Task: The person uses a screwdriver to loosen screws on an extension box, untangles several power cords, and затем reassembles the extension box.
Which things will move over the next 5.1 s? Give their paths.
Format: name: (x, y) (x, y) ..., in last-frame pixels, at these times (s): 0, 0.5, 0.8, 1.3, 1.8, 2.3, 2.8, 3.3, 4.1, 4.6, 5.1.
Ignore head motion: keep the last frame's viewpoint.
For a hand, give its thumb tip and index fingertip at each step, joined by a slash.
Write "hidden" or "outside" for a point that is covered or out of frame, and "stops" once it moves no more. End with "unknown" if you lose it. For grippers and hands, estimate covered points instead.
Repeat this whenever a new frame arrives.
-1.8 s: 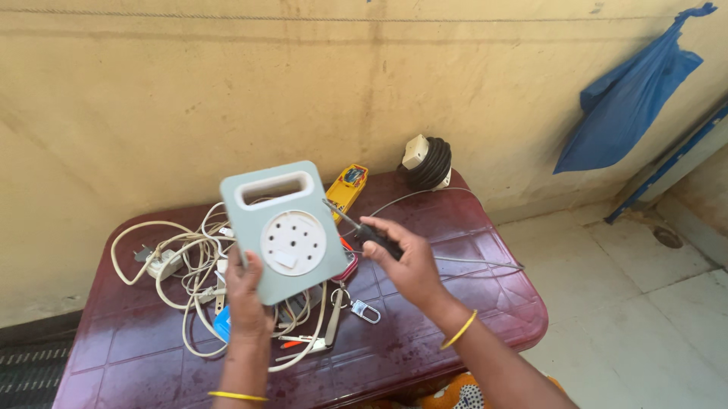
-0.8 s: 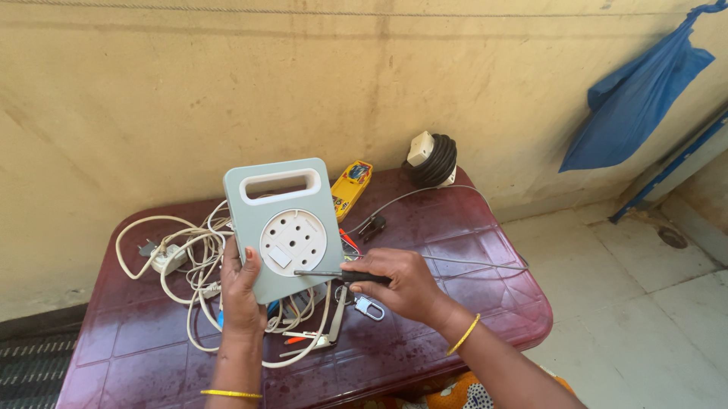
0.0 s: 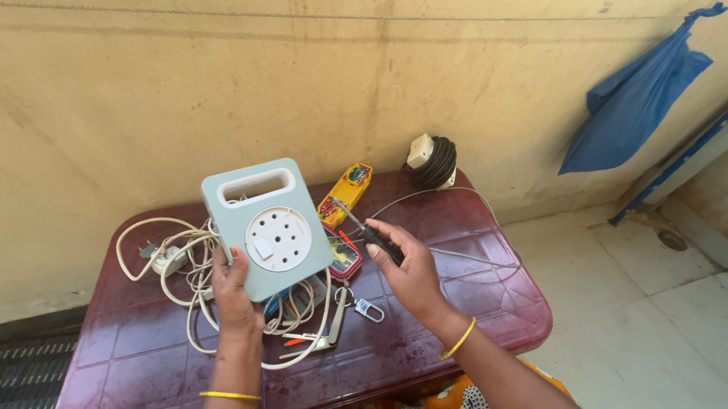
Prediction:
pale green extension box: (267, 229) (301, 238) (294, 234) (255, 226) (273, 230) (304, 223) (262, 226) (189, 216) (295, 232) (302, 227) (268, 231)
black-handled screwdriver: (367, 231) (327, 256) (335, 250) (349, 253) (320, 287) (332, 271) (366, 243) (394, 213) (313, 271) (331, 253) (353, 256)
left hand: (235, 247)/(239, 232) (274, 253)/(272, 236) (267, 251)/(265, 233) (220, 247)/(225, 228) (234, 250)/(239, 229) (292, 249)/(274, 227) (234, 250)/(238, 228) (160, 252)/(160, 222) (264, 251)/(264, 230) (308, 252)/(278, 230) (237, 249)/(236, 226)
right hand: (369, 249)/(369, 223) (340, 280)/(328, 254) (351, 271)/(341, 241) (356, 274)/(348, 249) (335, 301)/(324, 277) (333, 289)/(331, 268) (356, 265)/(357, 235) (392, 226)/(393, 204) (332, 300)/(313, 270) (349, 289)/(322, 254) (361, 270)/(358, 239)

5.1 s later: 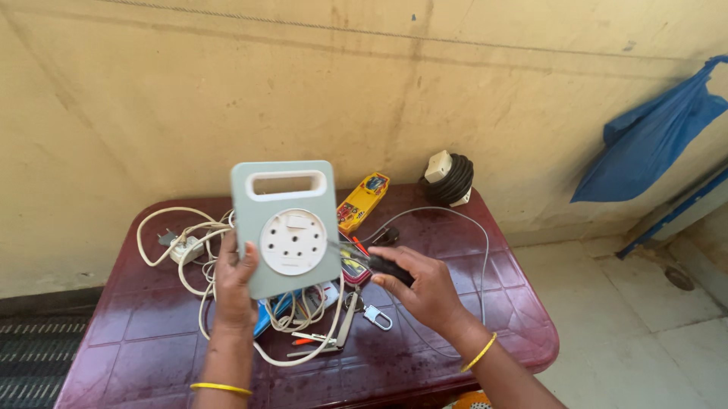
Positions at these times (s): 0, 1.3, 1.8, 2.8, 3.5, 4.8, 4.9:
pale green extension box: (286, 229) (321, 231) (261, 222) (324, 232) (299, 239) (314, 236) (289, 230)
black-handled screwdriver: (370, 260) (351, 271) (370, 251) (352, 259) (360, 277) (345, 274) (362, 261)
left hand: (256, 243)/(255, 222) (296, 246)/(296, 230) (246, 244)/(242, 223) (312, 254)/(292, 233) (263, 248)/(263, 228) (290, 246)/(284, 233) (265, 245)/(265, 234)
right hand: (376, 274)/(375, 244) (356, 284)/(358, 264) (376, 272)/(374, 242) (356, 279)/(350, 250) (368, 290)/(365, 267) (354, 287)/(349, 272) (365, 278)/(357, 263)

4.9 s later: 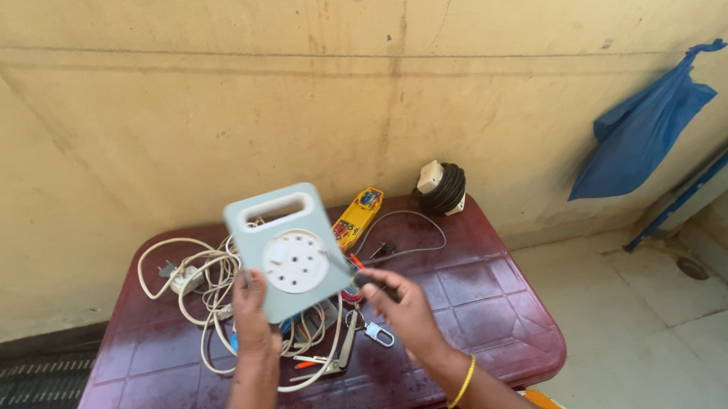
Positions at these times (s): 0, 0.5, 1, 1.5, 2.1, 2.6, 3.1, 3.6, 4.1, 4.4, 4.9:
pale green extension box: (287, 252) (289, 256) (314, 259) (327, 256) (282, 260) (311, 267) (325, 257) (211, 249) (95, 268) (78, 271) (74, 269)
black-handled screwdriver: (359, 277) (346, 296) (333, 301) (352, 276) (366, 284) (367, 301) (345, 293) (447, 251) (378, 256) (357, 228) (340, 225)
grey power cord with two-pin plug: (424, 217) (424, 217) (424, 217) (424, 217) (424, 217) (424, 217) (424, 217) (424, 217) (424, 217) (424, 217) (229, 243)
left hand: (264, 269)/(264, 257) (257, 273)/(258, 260) (287, 277)/(283, 260) (320, 277)/(297, 256) (241, 275)/(245, 254) (275, 282)/(276, 256) (291, 272)/(291, 254) (174, 282)/(194, 256) (53, 325)/(81, 277) (33, 333)/(66, 280) (27, 335)/(61, 279)
right hand: (363, 294)/(355, 279) (356, 313)/(350, 284) (346, 329)/(332, 299) (365, 301)/(352, 271) (379, 296)/(370, 271) (386, 303)/(370, 296) (352, 311)/(347, 285) (427, 249)/(431, 251) (365, 266)/(366, 263) (345, 239)/(349, 240) (325, 234)/(346, 233)

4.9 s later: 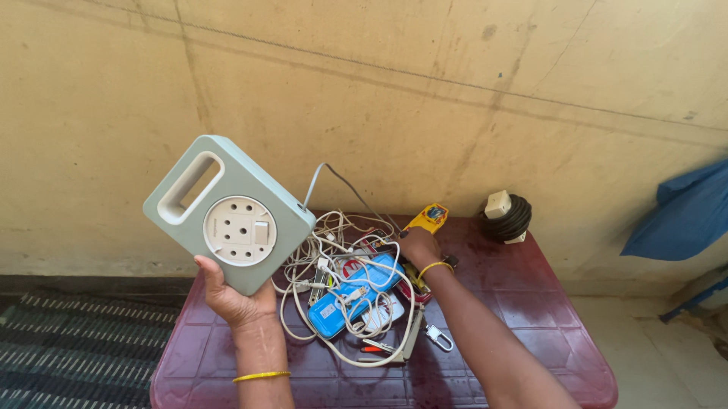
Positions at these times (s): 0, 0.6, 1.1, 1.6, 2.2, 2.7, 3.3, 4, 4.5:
pale green extension box: (230, 215) (214, 213) (255, 212) (240, 211) (249, 211) (239, 209) (291, 215) (356, 227) (389, 243)
black-handled screwdriver: (405, 233) (471, 158) (605, 150) (563, 223) (473, 252) (543, 215) (541, 268) (413, 290) (414, 284)
grey power cord with two-pin plug: (381, 218) (448, 144) (572, 138) (505, 211) (460, 222) (488, 150) (505, 249) (587, 245) (587, 245)
left hand: (197, 259)/(213, 221) (180, 262)/(197, 218) (220, 251)/(234, 217) (216, 251)/(224, 216) (222, 247)/(230, 212) (216, 248)/(224, 210) (261, 238)/(263, 210) (329, 237)/(329, 221) (361, 250)/(357, 233)
right hand: (391, 238)/(408, 241) (458, 163)/(463, 156) (585, 150)/(589, 144) (549, 228)/(555, 228) (464, 258)/(474, 256) (525, 214)/(528, 217) (533, 275)/(538, 260) (425, 308)/(421, 284) (424, 306)/(419, 282)

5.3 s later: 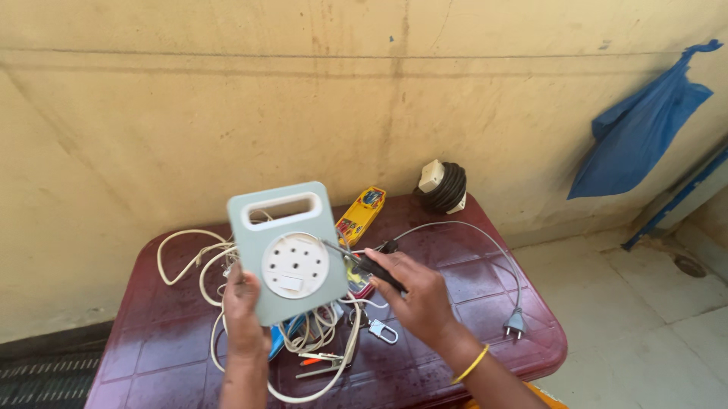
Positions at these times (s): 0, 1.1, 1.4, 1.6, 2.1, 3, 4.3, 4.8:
pale green extension box: (287, 252) (304, 254) (313, 244) (304, 240) (232, 247) (302, 253) (279, 263) (309, 271)
black-handled screwdriver: (364, 264) (350, 294) (344, 288) (338, 294) (390, 248) (327, 303) (357, 295) (361, 304)
left hand: (253, 274)/(251, 255) (269, 267)/(275, 248) (285, 263)/(282, 244) (291, 266)/(274, 245) (207, 280)/(222, 251) (276, 273)/(272, 251) (239, 278)/(247, 249) (273, 286)/(274, 255)
right hand: (375, 279)/(371, 247) (368, 304)/(355, 287) (355, 305)/(349, 283) (348, 311)/(344, 283) (399, 257)/(392, 241) (343, 328)/(325, 300) (371, 310)/(361, 285) (387, 309)/(362, 303)

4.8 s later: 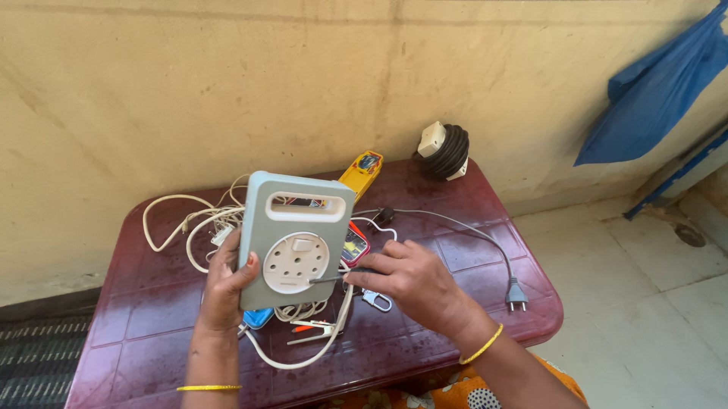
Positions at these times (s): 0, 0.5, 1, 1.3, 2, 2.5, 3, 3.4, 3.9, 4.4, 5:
pale green extension box: (296, 241) (310, 236) (306, 215) (262, 212) (293, 222) (315, 226) (274, 213) (288, 224) (304, 223) (299, 217) (291, 220)
black-handled screwdriver: (350, 276) (335, 271) (333, 249) (403, 199) (326, 269) (339, 252) (372, 239) (349, 271) (338, 269) (330, 257) (331, 271)
left hand: (257, 257)/(258, 223) (275, 248)/(276, 225) (285, 241)/(273, 215) (227, 240)/(235, 212) (256, 240)/(261, 218) (302, 243)/(288, 225) (241, 233)/(246, 216) (247, 242)/(254, 217) (269, 238)/(269, 217) (268, 234)/(268, 217) (254, 237)/(266, 221)
right hand: (378, 281)/(351, 276) (351, 288)/(334, 274) (339, 265)/(337, 240) (398, 219)/(398, 198) (338, 289)/(325, 256) (349, 283)/(329, 248) (378, 250)/(374, 221) (362, 283)/(350, 258) (345, 288)/(339, 263) (338, 275)/(333, 254) (344, 291)/(336, 260)

